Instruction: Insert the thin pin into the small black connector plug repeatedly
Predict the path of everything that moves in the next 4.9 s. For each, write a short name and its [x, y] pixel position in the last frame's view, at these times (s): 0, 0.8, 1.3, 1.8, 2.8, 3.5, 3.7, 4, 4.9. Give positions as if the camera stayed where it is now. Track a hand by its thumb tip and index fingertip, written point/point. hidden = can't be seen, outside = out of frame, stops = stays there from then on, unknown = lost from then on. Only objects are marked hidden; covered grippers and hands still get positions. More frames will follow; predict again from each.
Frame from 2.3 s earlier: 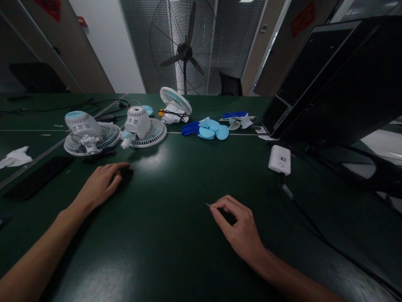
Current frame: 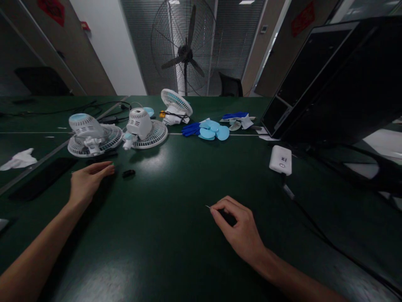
thin screwdriver with black handle: [222, 213] [222, 213] [222, 214] [222, 214] [214, 226] [211, 225] [215, 224] stops
small black connector plug: [129, 174] [129, 174] [129, 173] [129, 173] [182, 217] [184, 220] [185, 221] [181, 217] [125, 173]
right hand: [215, 210]/[211, 216] [215, 210]/[212, 217] [214, 210]/[211, 216] [214, 211]/[212, 217] [209, 223]/[203, 225] [204, 223]/[198, 225] [207, 221]/[201, 223] stops

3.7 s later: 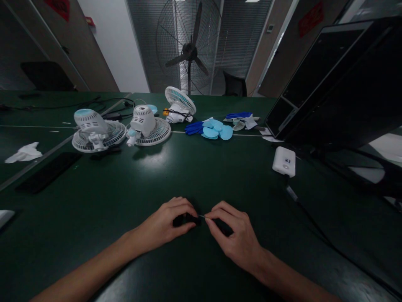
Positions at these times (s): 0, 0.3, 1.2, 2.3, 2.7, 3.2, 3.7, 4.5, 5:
small black connector plug: [187, 219] [183, 215] [128, 170] [127, 170] [129, 171] [127, 170] [141, 179] [183, 218] [127, 169]
left hand: [194, 227]/[197, 222] [177, 215]/[187, 212] [124, 177]/[120, 175] [119, 171]/[116, 168] [133, 172]/[133, 168] [131, 169]/[130, 167] [148, 180]/[148, 177] [189, 223]/[194, 217] [132, 170]/[132, 167]
right hand: [210, 220]/[204, 222] [211, 217]/[205, 220] [211, 218]/[206, 222] [211, 219]/[206, 222] [210, 219]/[205, 223] [210, 219]/[205, 223] [209, 219]/[205, 223] [215, 225]/[209, 220] [212, 231]/[206, 229]

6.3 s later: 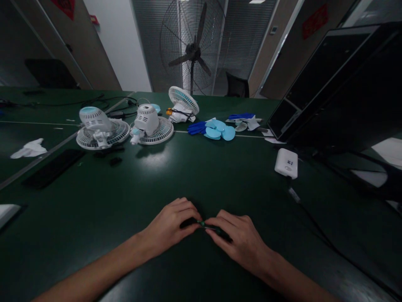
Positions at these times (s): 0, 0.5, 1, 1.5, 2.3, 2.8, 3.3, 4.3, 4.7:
thin screwdriver with black handle: [217, 231] [217, 231] [218, 231] [218, 231] [218, 228] [216, 228] [213, 229] [225, 212] [227, 214]
small black connector plug: [116, 161] [116, 161] [115, 162] [126, 165] [186, 220] [188, 222] [186, 222] [197, 218] [165, 191]
tiny green circuit board: [202, 224] hidden hidden hidden [193, 221] [194, 223] [193, 221] [205, 201] hidden
left hand: [198, 223]/[200, 219] [111, 161]/[107, 158] [115, 162]/[110, 159] [132, 167]/[129, 163] [193, 228]/[195, 221] [196, 229]/[196, 224] [195, 230]/[194, 224] [197, 223]/[203, 219] [163, 195]/[169, 188]
right hand: [210, 231]/[205, 225] [213, 231]/[205, 226] [213, 231]/[206, 228] [212, 232]/[207, 227] [214, 226]/[209, 227] [211, 225]/[208, 228] [207, 227]/[205, 231] [217, 208]/[215, 215] [219, 210]/[216, 216]

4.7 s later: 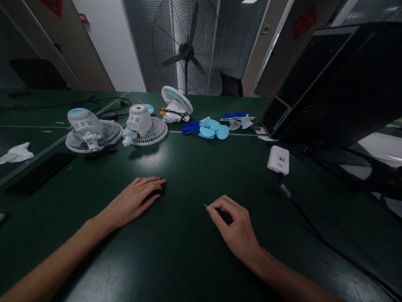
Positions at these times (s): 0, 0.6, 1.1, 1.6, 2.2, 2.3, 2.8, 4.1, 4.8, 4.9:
small black connector plug: [158, 192] [113, 172] [113, 173] [113, 173] [113, 173] [113, 173] [113, 173] [113, 173] [123, 177] [140, 185]
left hand: [156, 197]/[163, 189] [110, 174]/[112, 167] [103, 172]/[99, 167] [100, 175]/[99, 173] [96, 169]/[94, 166] [98, 169]/[96, 165] [106, 170]/[104, 165] [114, 173]/[113, 169] [128, 179]/[128, 175] [145, 189]/[147, 184]

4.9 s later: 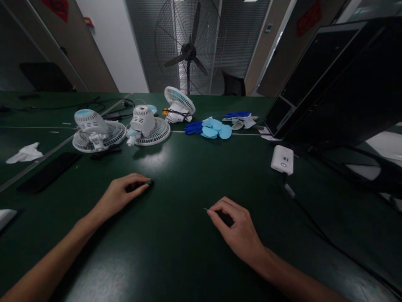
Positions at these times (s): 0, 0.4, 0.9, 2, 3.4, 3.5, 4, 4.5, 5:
thin screwdriver with black handle: [220, 215] [216, 220] [215, 225] [215, 218] stops
small black connector plug: [144, 184] [186, 217] [185, 218] [185, 220] [122, 169] [119, 169] [123, 169] stops
left hand: [149, 187]/[151, 182] [193, 224]/[198, 218] [193, 225]/[196, 219] [192, 227]/[196, 219] [128, 172]/[130, 165] [125, 171]/[126, 164] [118, 166]/[122, 161] [117, 167]/[120, 164] [114, 168]/[112, 166]
right hand: [211, 211]/[210, 217] [209, 218]/[205, 220] [210, 223]/[205, 225] [209, 218]/[204, 220] [211, 215]/[207, 217] stops

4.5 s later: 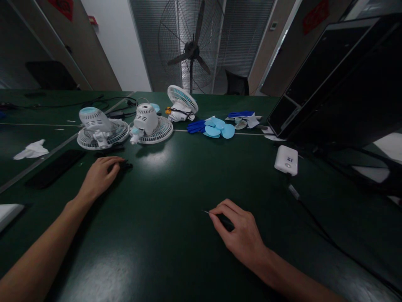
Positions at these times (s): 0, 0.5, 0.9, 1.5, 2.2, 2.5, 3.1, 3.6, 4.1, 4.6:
left hand: [121, 165]/[123, 162] [118, 166]/[116, 164] [115, 162]/[113, 160] [115, 162]/[115, 158] [117, 163]/[116, 159] [117, 164]/[116, 160] [120, 163]/[117, 160] [128, 165]/[125, 164] stops

